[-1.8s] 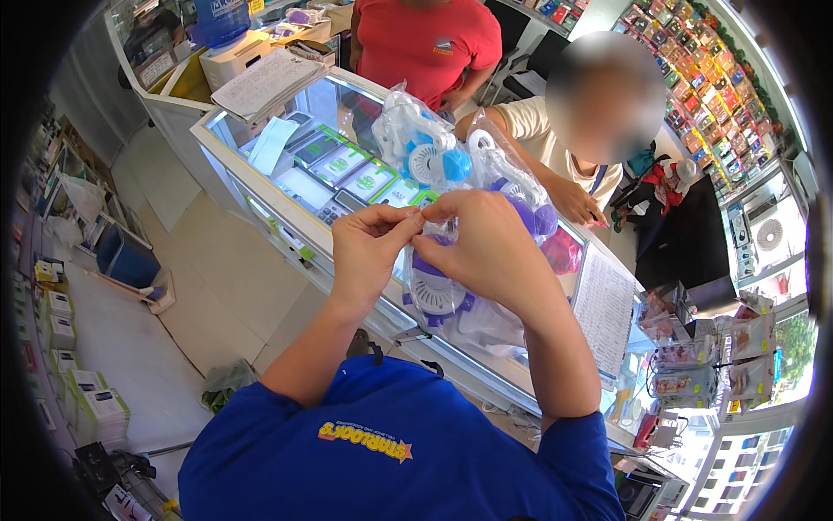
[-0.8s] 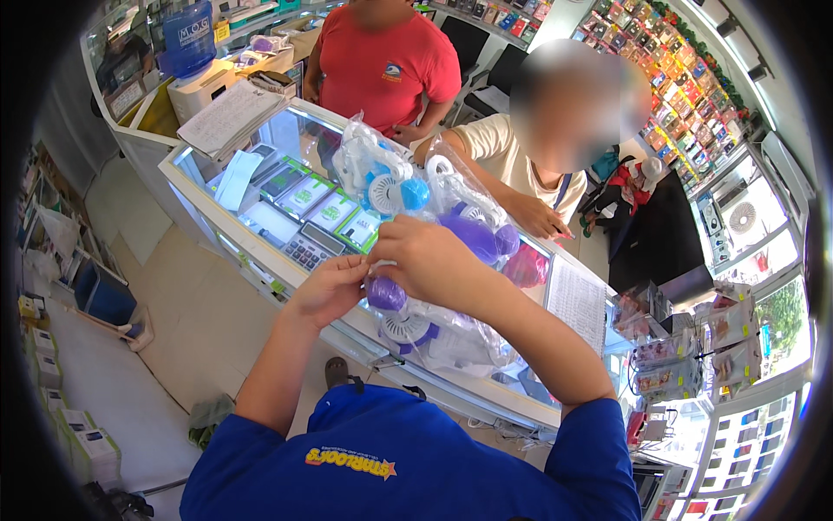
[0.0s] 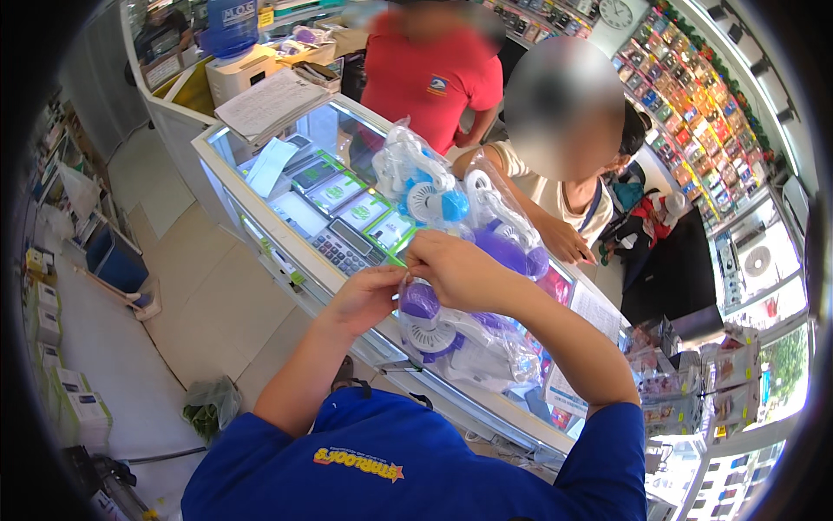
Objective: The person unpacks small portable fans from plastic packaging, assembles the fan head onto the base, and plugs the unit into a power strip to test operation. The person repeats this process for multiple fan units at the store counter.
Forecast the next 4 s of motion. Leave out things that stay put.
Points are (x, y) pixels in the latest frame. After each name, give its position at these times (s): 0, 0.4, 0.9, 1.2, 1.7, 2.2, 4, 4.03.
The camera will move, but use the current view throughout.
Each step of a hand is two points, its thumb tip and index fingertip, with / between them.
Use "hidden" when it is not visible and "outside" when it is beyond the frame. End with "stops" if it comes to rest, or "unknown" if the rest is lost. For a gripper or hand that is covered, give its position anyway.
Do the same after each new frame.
purple and white fan in plastic bag: (462, 336) (461, 334) (464, 331) (460, 328) (454, 331) (448, 327) (436, 332) (436, 330)
left hand: (398, 267)/(412, 270) (408, 269)/(417, 271) (409, 270)/(417, 269) (401, 267)/(409, 268) (387, 275)/(397, 275) (384, 272)/(398, 270) (389, 252)/(392, 258) (387, 252)/(389, 258)
right hand: (416, 277)/(417, 271) (423, 265)/(426, 264) (441, 266)/(445, 266) (435, 256)/(436, 247) (412, 259)/(417, 263) (447, 230)/(434, 246) (396, 270)/(405, 271) (394, 274)/(404, 274)

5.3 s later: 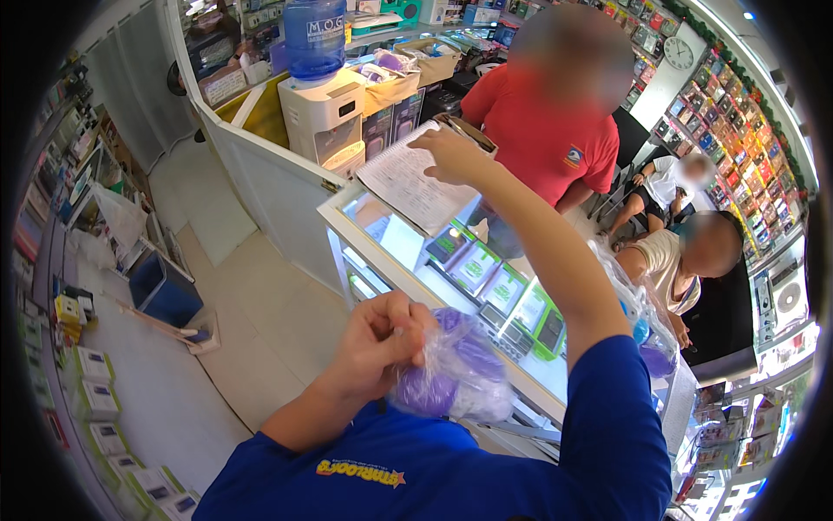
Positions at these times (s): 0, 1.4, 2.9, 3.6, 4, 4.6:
purple and white fan in plastic bag: (449, 367) (274, 263) (611, 445) (682, 424) (678, 408) (659, 412)
spiral notebook labeled Load: (416, 180) (495, 245) (510, 249) stops
left hand: (419, 336)/(398, 337) (254, 248)/(246, 251) (626, 418)/(614, 371) (701, 393)/(697, 393) (683, 374)/(684, 374) (667, 375)/(666, 370)
right hand: (430, 174)/(414, 149) (501, 189)/(509, 180) (645, 394)/(654, 380) (695, 408)/(701, 399) (683, 394)/(696, 373) (676, 383)/(680, 380)

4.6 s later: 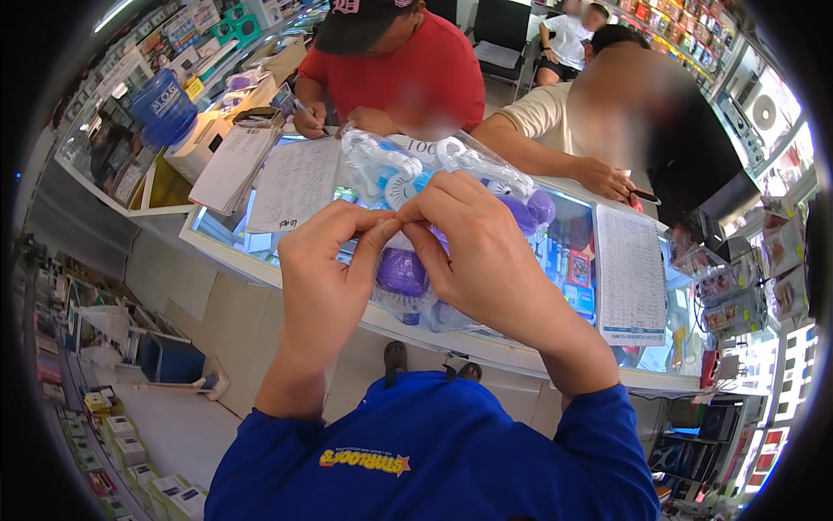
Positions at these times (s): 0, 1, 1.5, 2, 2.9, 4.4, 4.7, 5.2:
purple and white fan in plastic bag: (410, 284) (409, 288) (459, 287) (448, 276) (431, 311) (427, 313) (425, 312) (434, 310)
left hand: (389, 224)/(384, 217) (384, 222)/(396, 228) (406, 248)/(408, 257) (383, 220)/(391, 232) (392, 278)/(398, 268) (391, 285)/(383, 286) (389, 279)/(382, 281) (386, 279)/(387, 269)
right hand: (415, 229)/(414, 222) (398, 232)/(406, 225) (428, 253)/(436, 248) (411, 221)/(420, 224) (381, 266)/(379, 248) (389, 266)/(397, 262) (392, 275)/(393, 270) (392, 278)/(401, 272)

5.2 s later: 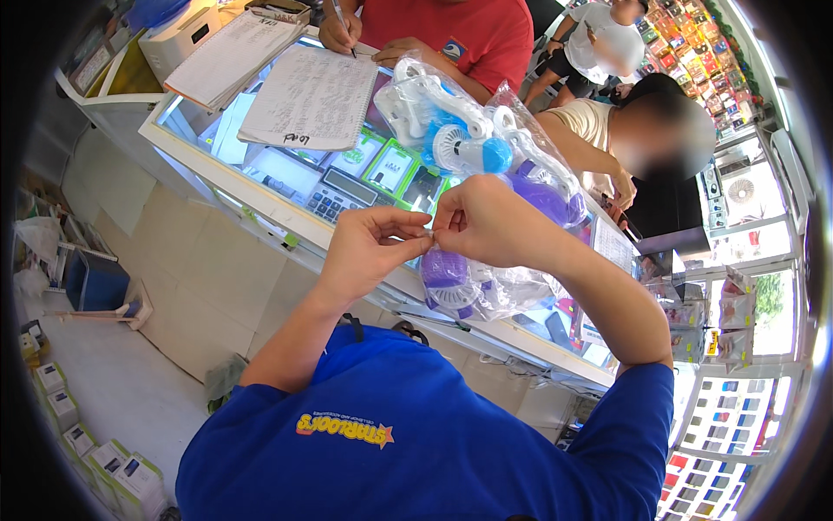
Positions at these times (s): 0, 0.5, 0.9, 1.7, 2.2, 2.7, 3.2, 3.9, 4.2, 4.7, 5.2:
purple and white fan in plastic bag: (479, 284) (482, 287) (483, 283) (497, 286) (502, 282) (506, 283) (507, 281) (506, 283) (506, 284) (507, 290) (506, 291)
left hand: (427, 238)/(427, 226) (434, 241)/(434, 242) (430, 234)/(441, 240) (436, 236)/(441, 245) (445, 227)/(444, 242) (442, 234)/(450, 240) (452, 240)/(453, 246) stops
right hand: (442, 240)/(448, 234) (449, 238)/(454, 232) (452, 237)/(454, 230) (468, 250)/(451, 236) (471, 240)/(466, 232) (475, 248)/(475, 235) (467, 239)/(464, 233) (481, 241)/(468, 236) (484, 251)/(475, 235) (490, 260)/(491, 244) (479, 257)/(481, 245)

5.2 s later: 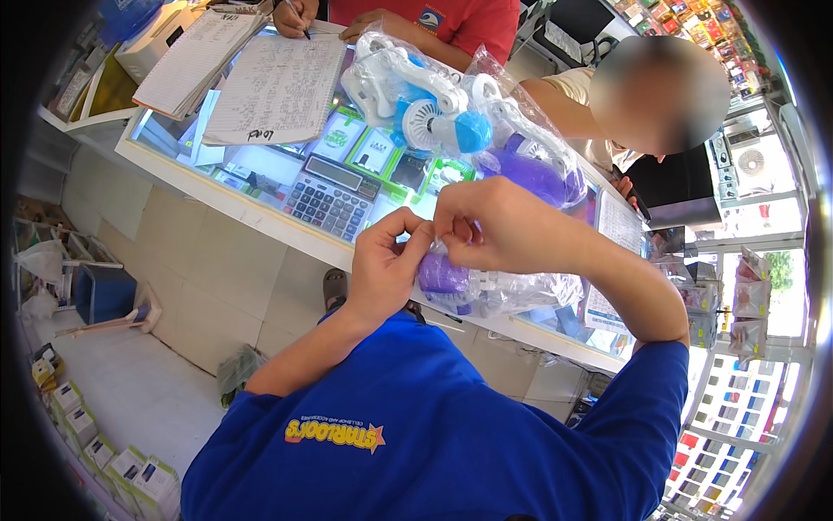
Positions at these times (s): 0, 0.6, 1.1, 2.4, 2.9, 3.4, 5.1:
purple and white fan in plastic bag: (492, 287) (481, 270) (468, 252) (491, 382) (485, 255) (479, 260) (479, 260)
purple and white fan in plastic bag: (527, 146) (527, 146) (522, 148) (643, 371) (652, 356) (649, 337) (524, 251)
left hand: (429, 227)/(431, 241) (452, 293)/(442, 230) (416, 248)/(418, 183) (484, 353)/(476, 338) (448, 242)/(453, 238) (464, 318)/(460, 309) (176, 88)/(154, 82)
right hand: (456, 250)/(459, 237) (514, 290)/(521, 248) (538, 175)/(556, 154) (637, 390)/(642, 372) (641, 373)/(642, 358) (629, 361)/(633, 346) (560, 310)/(597, 268)

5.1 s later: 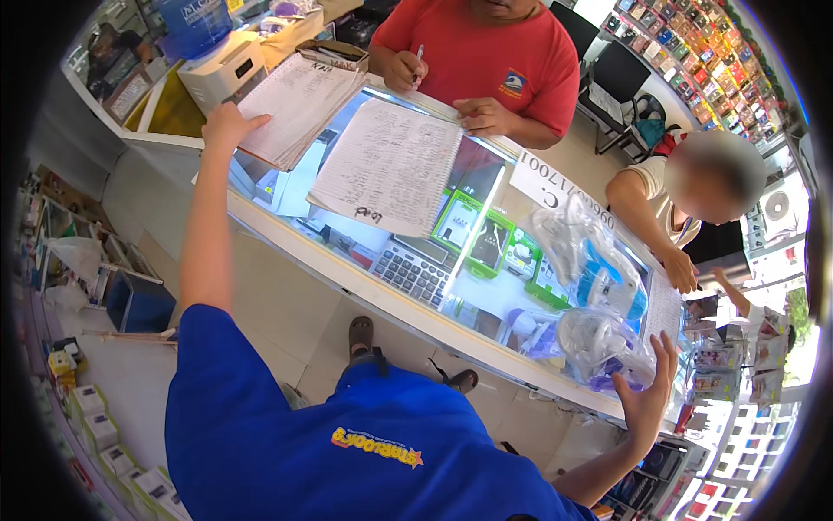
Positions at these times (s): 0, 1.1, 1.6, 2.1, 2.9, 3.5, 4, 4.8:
purple and white fan in plastic bag: (605, 349) (605, 349) (605, 349) (605, 349) (644, 386) (660, 397) (660, 391) (674, 423)
spiral notebook labeled Load: (387, 167) (507, 289) (498, 256) (262, 117) (290, 113) stops
spiral notebook labeled GCash: (297, 107) (364, 162) (400, 171) stops
left hand: (260, 125)/(234, 113) (412, 123)/(429, 123) (430, 106)/(457, 139) (238, 99)/(247, 89) (631, 382)/(651, 358) (597, 405)/(635, 384) (603, 398)/(626, 370) (630, 387)/(640, 373)
right hand: (622, 376)/(653, 342) (566, 343)/(571, 323) (535, 340)/(549, 317) (425, 266)/(433, 240) (621, 384)/(626, 373) (645, 407)/(657, 386) (629, 397)/(646, 379) (647, 390)/(660, 385)

